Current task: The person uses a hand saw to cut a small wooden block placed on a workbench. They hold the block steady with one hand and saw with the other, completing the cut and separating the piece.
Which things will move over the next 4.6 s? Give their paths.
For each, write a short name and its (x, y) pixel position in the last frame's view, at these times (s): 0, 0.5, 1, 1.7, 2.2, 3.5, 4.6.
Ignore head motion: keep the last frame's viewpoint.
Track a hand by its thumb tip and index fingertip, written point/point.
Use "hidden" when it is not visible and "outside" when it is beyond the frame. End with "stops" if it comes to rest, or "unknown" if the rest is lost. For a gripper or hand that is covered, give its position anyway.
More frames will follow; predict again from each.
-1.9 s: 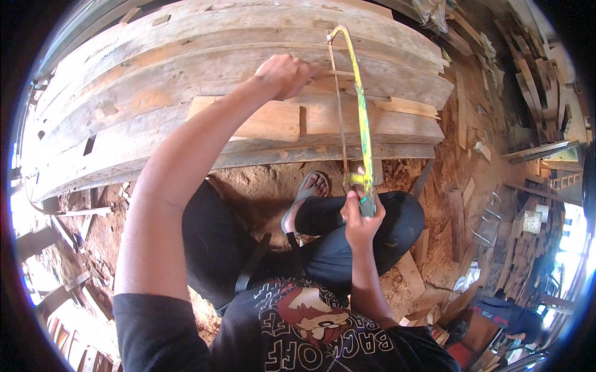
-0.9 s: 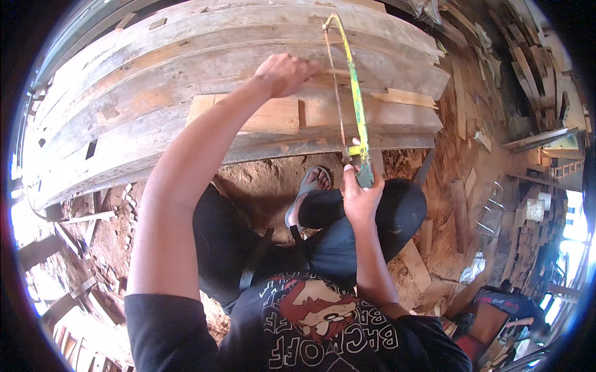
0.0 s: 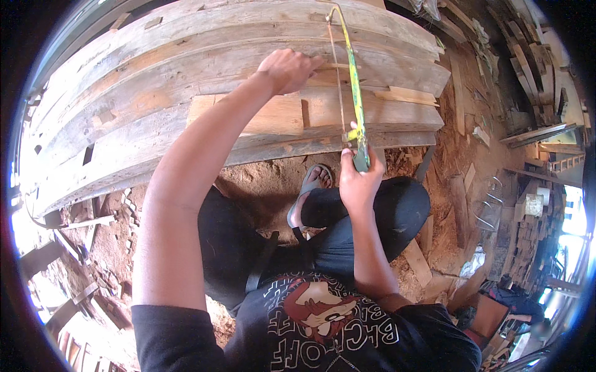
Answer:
yellow-green hacksaw: (356, 87) (355, 94) (358, 98) (357, 122) (354, 125) (366, 134) (353, 90)
left hand: (312, 73)/(310, 65) (309, 66)/(308, 52) (315, 72)/(313, 66) (309, 72)/(307, 63) (307, 65)/(308, 56) (310, 75)/(309, 66) (310, 68)/(308, 61)
right hand: (347, 150)/(353, 126) (353, 161)/(357, 142) (352, 167)/(357, 146) (348, 196)/(354, 176) (345, 203)/(353, 183) (362, 215)/(368, 197) (351, 154)/(358, 138)

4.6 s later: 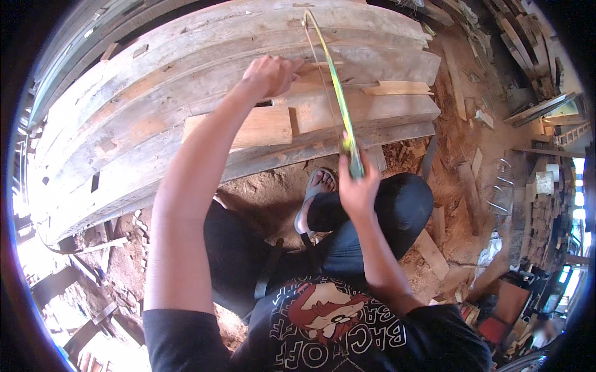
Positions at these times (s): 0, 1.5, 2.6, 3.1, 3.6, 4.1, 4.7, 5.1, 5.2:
yellow-green hacksaw: (338, 91) (355, 131) (352, 135) (340, 119) (331, 75) (345, 129) (355, 126) (358, 117) (355, 114)
right hand: (343, 156)/(349, 139) (354, 211)/(359, 191) (349, 217)/(354, 198) (341, 193)/(347, 175) (332, 135)/(335, 119) (347, 204)/(352, 184) (362, 202)/(366, 180) (368, 192)/(370, 175) (366, 189)/(368, 173)

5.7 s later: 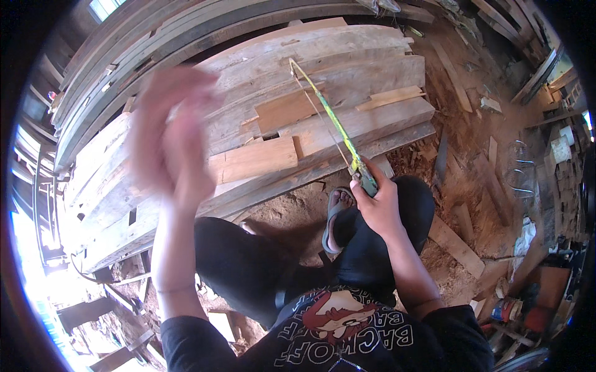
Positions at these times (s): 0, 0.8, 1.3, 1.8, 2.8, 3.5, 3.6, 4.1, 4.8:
yellow-green hacksaw: (336, 123) (329, 127) (335, 127) (335, 134) (336, 134) (328, 117) (329, 118) (329, 118) (299, 68)
small brown wooden block: (289, 110) (289, 110) (289, 110) (294, 114) (302, 113) (305, 113) (306, 113) (306, 113) (270, 77)
left hand: (192, 99)/(202, 88) outside (252, 122)/(250, 103) (290, 115)/(280, 97) (295, 116)/(292, 101) (295, 117)/(298, 101) (296, 118)/(297, 102) (297, 119)/(296, 102) (269, 73)/(265, 60)
right hand: (355, 182)/(359, 162) (345, 178)/(349, 155) (343, 179)/(347, 186) (350, 195)/(352, 191) (356, 206)/(357, 199) (341, 178)/(343, 177) (339, 182)/(343, 183) (340, 178)/(346, 184) (315, 111)/(319, 122)

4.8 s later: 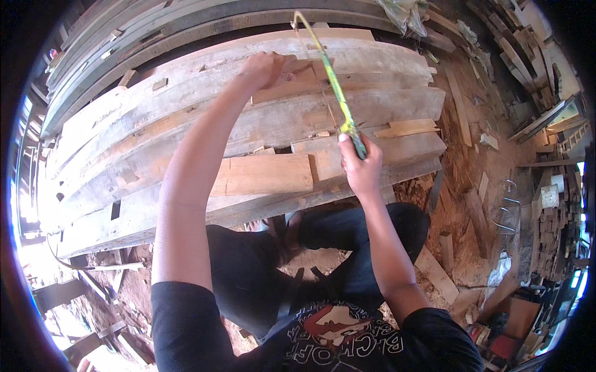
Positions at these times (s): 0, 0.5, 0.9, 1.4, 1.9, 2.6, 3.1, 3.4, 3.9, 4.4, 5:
yellow-green hacksaw: (334, 84) (332, 84) (330, 68) (331, 68) (339, 76) (348, 93) (348, 103) (326, 63) (333, 71) (342, 85) (359, 109)
right hand: (341, 136)/(342, 147) (342, 136)/(339, 148) (337, 108)/(335, 124) (336, 109)/(339, 129) (340, 106)/(344, 133) (348, 133)/(355, 157) (343, 132)/(342, 161) (315, 83)/(323, 112) (324, 100)/(334, 127) (338, 120)/(341, 144) (351, 134)/(350, 157)

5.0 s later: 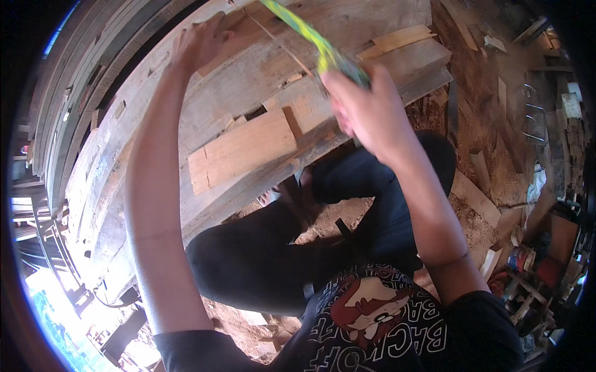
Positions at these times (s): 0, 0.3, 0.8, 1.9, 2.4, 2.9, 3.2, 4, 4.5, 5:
yellow-green hacksaw: (309, 33) (279, 15) (313, 37) (268, 5) (266, 13) (285, 25) (259, 2) (281, 18) (265, 10) (260, 11)
right hand: (310, 69)/(323, 97) (289, 53)/(310, 77) (317, 78)/(330, 99) (271, 38)/(286, 56) (272, 44)/(287, 57) (293, 60)/(309, 79) (268, 32)/(283, 48) (303, 59)/(318, 75) (274, 43)/(289, 63) (275, 53)/(288, 67)

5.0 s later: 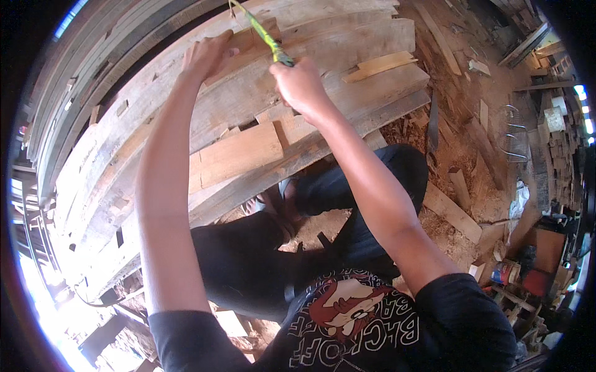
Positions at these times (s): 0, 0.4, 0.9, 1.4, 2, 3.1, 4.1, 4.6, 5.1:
yellow-green hacksaw: (263, 33) (274, 43) (275, 46) (272, 45) (275, 52) (296, 77) (295, 71) (276, 55) (302, 95)
right hand: (271, 72)/(281, 86) (285, 83)/(291, 97) (281, 76)/(290, 89) (278, 80)/(288, 91) (282, 84)/(293, 95) (313, 130)/(318, 144) (310, 122)/(315, 133) (286, 94)/(297, 109) (326, 162)/(330, 174)

